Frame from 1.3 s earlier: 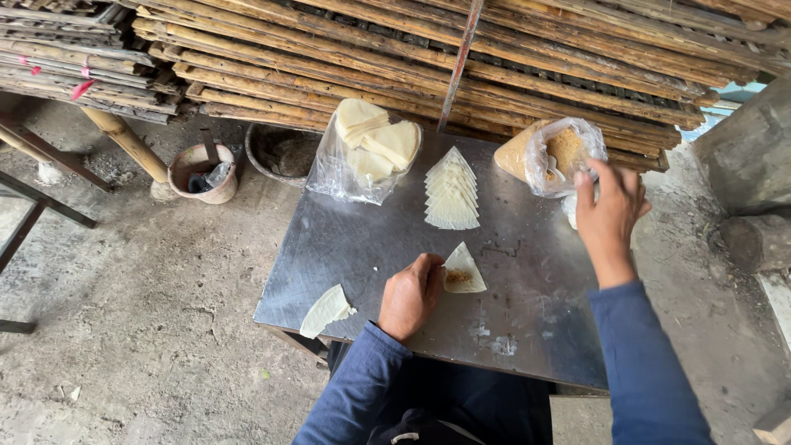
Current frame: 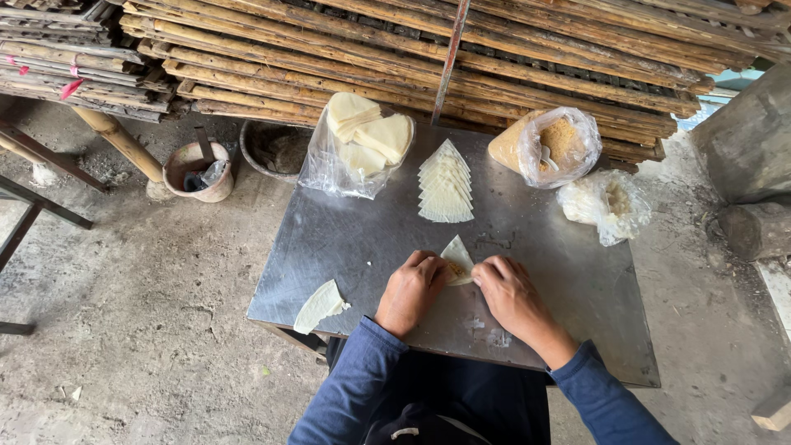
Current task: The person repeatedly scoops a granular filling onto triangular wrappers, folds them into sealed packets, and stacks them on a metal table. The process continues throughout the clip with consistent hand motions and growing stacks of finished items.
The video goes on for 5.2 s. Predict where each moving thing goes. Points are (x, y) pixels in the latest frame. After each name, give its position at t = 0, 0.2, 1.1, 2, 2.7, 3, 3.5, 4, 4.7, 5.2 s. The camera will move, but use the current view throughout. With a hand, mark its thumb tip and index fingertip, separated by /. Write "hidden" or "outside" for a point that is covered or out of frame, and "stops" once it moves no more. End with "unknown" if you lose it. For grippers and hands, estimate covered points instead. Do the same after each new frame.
triangular pale wrapper with filling: (457, 263) (457, 263) (453, 258) (456, 254) (456, 251) (455, 252) (458, 248) stops
left hand: (442, 275)/(443, 264) (444, 274)/(445, 265) (448, 287)/(450, 266) (452, 266)/(452, 258) (451, 263)/(451, 256) (449, 263)/(445, 258) (448, 258)/(447, 253) (451, 255)/(447, 250) (449, 248)/(443, 246) (454, 249)/(443, 248)
right hand: (477, 280)/(477, 272) (481, 276)/(474, 267) (464, 286)/(458, 274) (464, 267)/(463, 260) (458, 269)/(461, 263) (459, 268)/(461, 257) (459, 263)/(460, 259) (459, 260)/(463, 256) (461, 254)/(463, 244) (466, 253)/(465, 242)

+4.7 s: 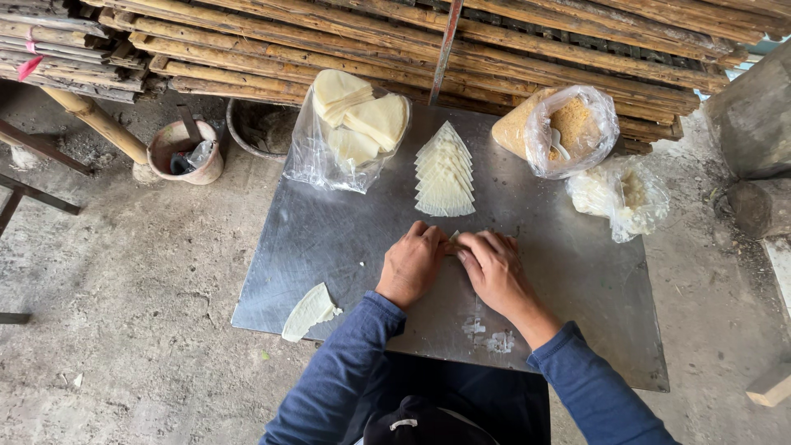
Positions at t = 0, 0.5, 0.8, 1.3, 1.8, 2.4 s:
triangular pale wrapper with filling: (451, 244) (455, 241) (453, 241) (453, 244) (465, 240) (435, 380)
left hand: (446, 245)/(440, 242) (452, 247)/(440, 245) (442, 243)/(449, 228) (438, 243)/(448, 224) (452, 244)/(452, 236) (419, 209)/(408, 207)
right hand: (460, 253)/(461, 242) (465, 251)/(464, 240) (463, 252)/(459, 238) (460, 252)/(459, 214) (470, 243)/(469, 230) (445, 383)/(443, 378)

